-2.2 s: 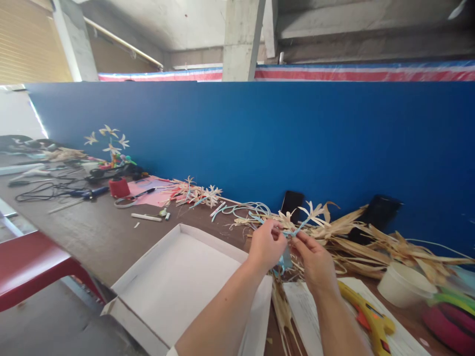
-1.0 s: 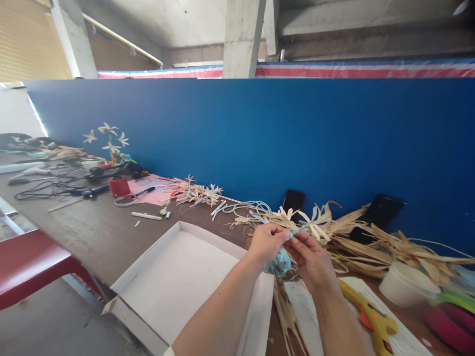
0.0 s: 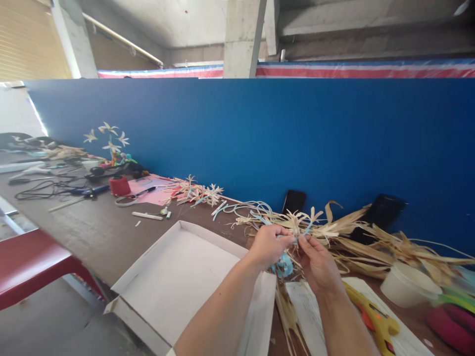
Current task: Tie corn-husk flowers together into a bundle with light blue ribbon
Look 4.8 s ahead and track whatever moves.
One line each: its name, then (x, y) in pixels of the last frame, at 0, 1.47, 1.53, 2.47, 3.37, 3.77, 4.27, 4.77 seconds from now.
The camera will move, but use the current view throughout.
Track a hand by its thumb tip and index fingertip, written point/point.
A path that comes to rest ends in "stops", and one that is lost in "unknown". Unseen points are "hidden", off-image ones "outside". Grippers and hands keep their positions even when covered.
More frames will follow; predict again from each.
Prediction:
corn-husk flower bundle with blue-wrapped stems: (304, 227) (300, 228) (300, 228) (334, 223) (329, 230) (327, 227) (341, 227) (328, 225)
light blue ribbon: (283, 265) (281, 265) (281, 264) (292, 268) (295, 272) (294, 275) (305, 290) (303, 293)
left hand: (295, 239)/(293, 241) (298, 241)/(290, 250) (298, 242)/(291, 250) (323, 240)/(318, 244) (320, 248)/(316, 254) (317, 255)/(315, 267) (317, 333)/(321, 330) (301, 258)/(296, 266)

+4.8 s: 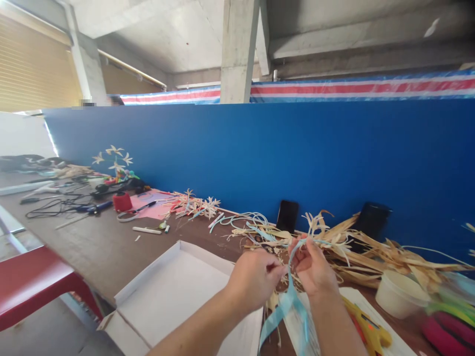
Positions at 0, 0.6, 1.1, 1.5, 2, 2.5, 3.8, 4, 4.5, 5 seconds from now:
corn-husk flower bundle with blue-wrapped stems: (313, 233) (311, 240) (305, 238) (303, 239) (298, 238) (299, 238) (302, 241) (303, 243) (304, 243) (297, 240)
light blue ribbon: (289, 300) (293, 308) (290, 307) (291, 305) (291, 306) (291, 305) (292, 305) (293, 307) stops
left hand: (285, 265)/(282, 273) (288, 252)/(288, 250) (288, 250)/(286, 250) (285, 251)/(285, 251) (281, 250)/(284, 252) (281, 251)/(284, 255) (284, 258)/(285, 259) (277, 241)/(278, 246) (288, 243)/(288, 244) (285, 241)/(284, 242)
right hand: (307, 238)/(306, 236) (296, 242)/(293, 240) (291, 243)/(288, 241) (290, 244)/(286, 245) (286, 249)/(285, 247) (286, 251)/(284, 246) (288, 251)/(287, 254) stops

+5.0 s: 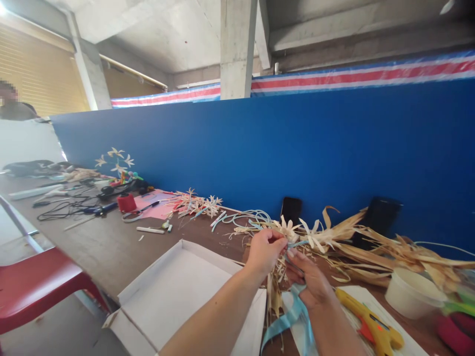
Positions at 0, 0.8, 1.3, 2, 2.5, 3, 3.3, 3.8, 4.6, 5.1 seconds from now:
corn-husk flower bundle with blue-wrapped stems: (299, 239) (300, 239) (300, 239) (297, 238) (292, 241) (286, 240) stops
light blue ribbon: (297, 310) (295, 311) (294, 311) (297, 309) (295, 307) (293, 308) (293, 307) (292, 309) (291, 311) (287, 312)
left hand: (286, 240)/(285, 241) (286, 243)/(291, 243) (285, 244)/(288, 245) (289, 247)/(285, 254) (286, 249)/(281, 255) (282, 248)/(274, 255) (279, 248)/(270, 257) (277, 250)/(273, 255) (273, 250)/(275, 253) (268, 248)/(272, 254)

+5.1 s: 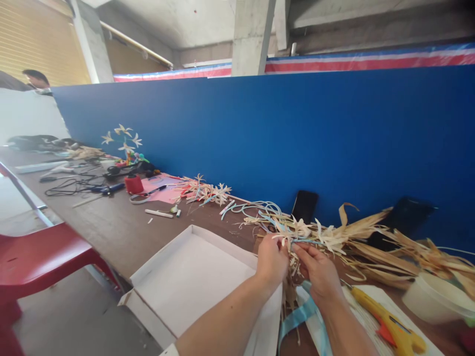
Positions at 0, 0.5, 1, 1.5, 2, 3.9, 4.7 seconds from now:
corn-husk flower bundle with blue-wrapped stems: (304, 235) (300, 235) (310, 233) (313, 234) (315, 235) (320, 236) (317, 232)
light blue ribbon: (307, 309) (308, 309) (310, 309) (314, 306) stops
left hand: (285, 241)/(290, 248) (287, 245)/(290, 250) (299, 244)/(300, 246) (304, 243)/(302, 246) (305, 243)/(303, 247) (311, 244)/(310, 248) (312, 244)/(310, 248)

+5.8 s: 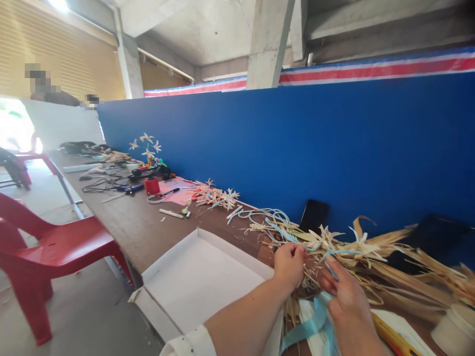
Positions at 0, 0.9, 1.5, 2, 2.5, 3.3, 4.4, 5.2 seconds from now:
corn-husk flower sprig with several blossoms: (225, 199) (225, 199) (225, 199) (230, 196) (247, 189) (229, 184) (224, 196) (224, 195)
left hand: (300, 248)/(307, 251) (264, 216)/(269, 218) (224, 213)/(220, 207) (221, 211)/(221, 208) (233, 212)/(234, 205) (230, 212)/(229, 207) (226, 215)/(223, 211) (251, 226)/(252, 228)

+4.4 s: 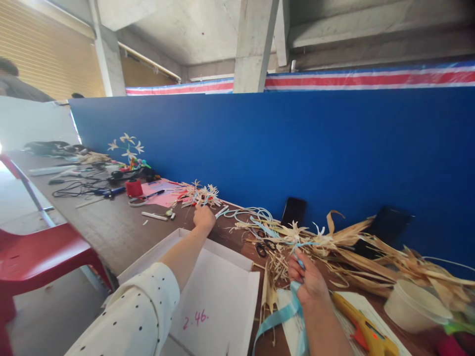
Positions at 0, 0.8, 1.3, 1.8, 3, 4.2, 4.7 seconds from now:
single corn-husk flower: hidden hidden (244, 212) (258, 210) (301, 236) hidden hidden
left hand: (211, 215)/(208, 211) (236, 225)/(237, 226) (239, 218)/(241, 219) (259, 220)/(259, 219) (304, 256)/(303, 257) (294, 251)/(297, 250) (291, 249)/(294, 249)

